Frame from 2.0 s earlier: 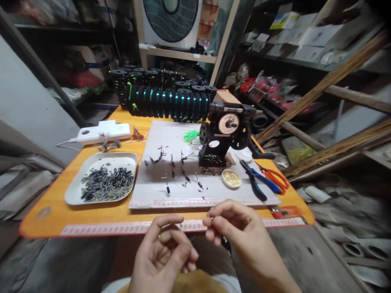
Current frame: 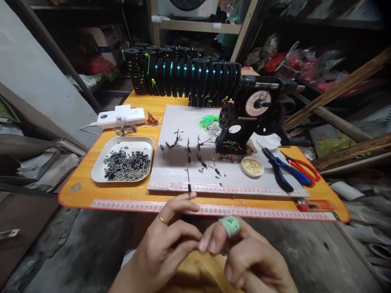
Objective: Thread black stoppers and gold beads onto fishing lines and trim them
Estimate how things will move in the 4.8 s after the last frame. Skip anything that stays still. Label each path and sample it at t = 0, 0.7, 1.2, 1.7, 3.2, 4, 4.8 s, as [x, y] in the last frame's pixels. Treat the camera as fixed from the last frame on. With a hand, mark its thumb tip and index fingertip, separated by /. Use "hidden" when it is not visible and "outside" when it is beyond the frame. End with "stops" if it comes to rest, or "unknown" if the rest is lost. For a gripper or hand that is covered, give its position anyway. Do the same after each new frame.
fishing line rig with black sleeve and stoppers: [189, 188] [185, 189] [196, 190] [187, 187] [190, 184] [176, 175] [183, 180]
left hand: [194, 237]/[203, 243] [206, 228]/[190, 217] [200, 235]/[195, 218] [199, 231]/[217, 235] [198, 201]/[209, 207] [184, 190]/[191, 191] [192, 199]/[198, 201]
right hand: [226, 269]/[224, 292] [203, 223]/[215, 222] [206, 228]/[215, 223] [200, 216]/[211, 209] [216, 198]/[228, 194] [217, 196]/[213, 205] [217, 198]/[207, 199]

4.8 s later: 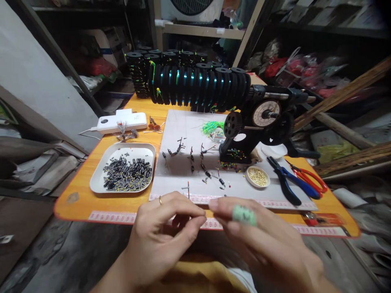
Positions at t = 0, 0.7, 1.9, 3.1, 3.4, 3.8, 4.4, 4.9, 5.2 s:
fishing line rig with black sleeve and stoppers: [189, 196] [188, 195] [188, 198] [191, 203] [189, 197] [192, 202] [178, 194] [192, 185] [198, 180]
small gold bead: hidden hidden hidden hidden [202, 229] [199, 226] [195, 212] hidden hidden
left hand: [198, 218]/[206, 222] [195, 214]/[195, 229] [189, 209]/[191, 215] [197, 223]/[201, 232] [199, 226]/[199, 233] [197, 224]/[195, 226] [186, 212]/[193, 214] [182, 211]/[195, 206] [194, 198]/[199, 201]
right hand: [225, 218]/[216, 222] [207, 227]/[203, 237] [201, 216]/[193, 210] [208, 225]/[203, 232] [204, 229]/[203, 238] [207, 230]/[200, 222] [205, 215]/[201, 218] [209, 208]/[209, 214] [214, 200]/[213, 206]

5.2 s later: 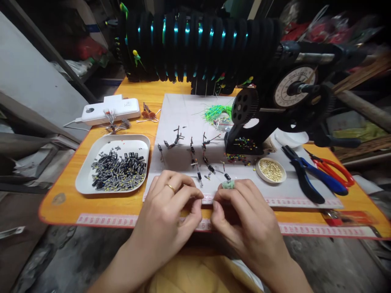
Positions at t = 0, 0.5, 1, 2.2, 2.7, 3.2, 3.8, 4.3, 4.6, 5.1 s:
fishing line rig with black sleeve and stoppers: [199, 177] [204, 176] [204, 179] [210, 181] [217, 179] [218, 182] [218, 180] [218, 179] [218, 179] [215, 189]
left hand: [194, 198]/[201, 202] [200, 195]/[203, 200] [200, 193]/[202, 198] [197, 193]/[202, 199] [196, 194]/[202, 198] [196, 194]/[202, 198] [197, 192]/[202, 198] [199, 192]/[204, 199] [198, 193]/[203, 197] [227, 229]/[233, 240]
right hand: [219, 200]/[217, 207] [226, 198]/[224, 202] [229, 198]/[226, 201] [234, 202]/[231, 200] [240, 200]/[236, 199] [240, 200]/[236, 200] [239, 203]/[237, 202] [240, 200]/[239, 204] [239, 199]/[239, 203] [247, 222]/[244, 222]

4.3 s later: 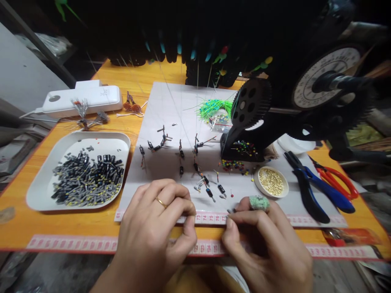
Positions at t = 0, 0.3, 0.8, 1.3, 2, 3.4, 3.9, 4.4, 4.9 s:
red-handled cutters: [335, 178] [335, 178] [335, 178] [335, 178] [335, 178] [335, 178] [335, 178] outside outside
fishing line rig with black sleeve and stoppers: [209, 192] [210, 192] [204, 209] [206, 227] [209, 260] [200, 237] [183, 230] [196, 263] [184, 289]
left hand: [186, 209]/[191, 219] [184, 209]/[189, 217] [215, 271]/[222, 292] outside unknown
right hand: [233, 218]/[232, 224] [233, 217]/[232, 224] [241, 252]/[238, 256] [235, 278]/[231, 285] outside outside outside/[375, 191] outside outside

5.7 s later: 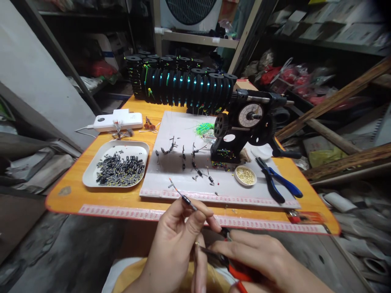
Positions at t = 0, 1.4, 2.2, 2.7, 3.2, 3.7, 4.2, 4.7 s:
red-handled cutters: [232, 268] hidden [296, 178] stops
fishing line rig with black sleeve and stoppers: [186, 200] [180, 197] [176, 204] [174, 191] [187, 186] [200, 183] [193, 196] [183, 182]
left hand: [200, 208]/[209, 219] [183, 209]/[198, 206] [178, 234]/[189, 248] unknown

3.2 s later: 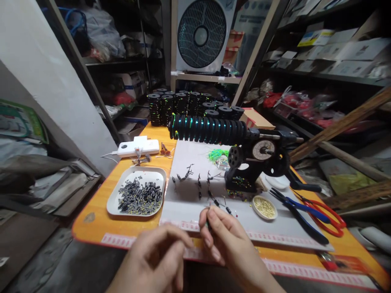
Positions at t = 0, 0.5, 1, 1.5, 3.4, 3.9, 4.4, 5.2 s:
fishing line rig with black sleeve and stoppers: [209, 221] [224, 220] [217, 233] [205, 217] hidden hidden [184, 214] [189, 225]
small black stopper: hidden hidden hidden hidden hidden hidden [163, 254] [175, 282]
right hand: [205, 209]/[198, 227] [223, 205]/[219, 223] [214, 218]/[209, 239] [202, 222]/[200, 239] unknown

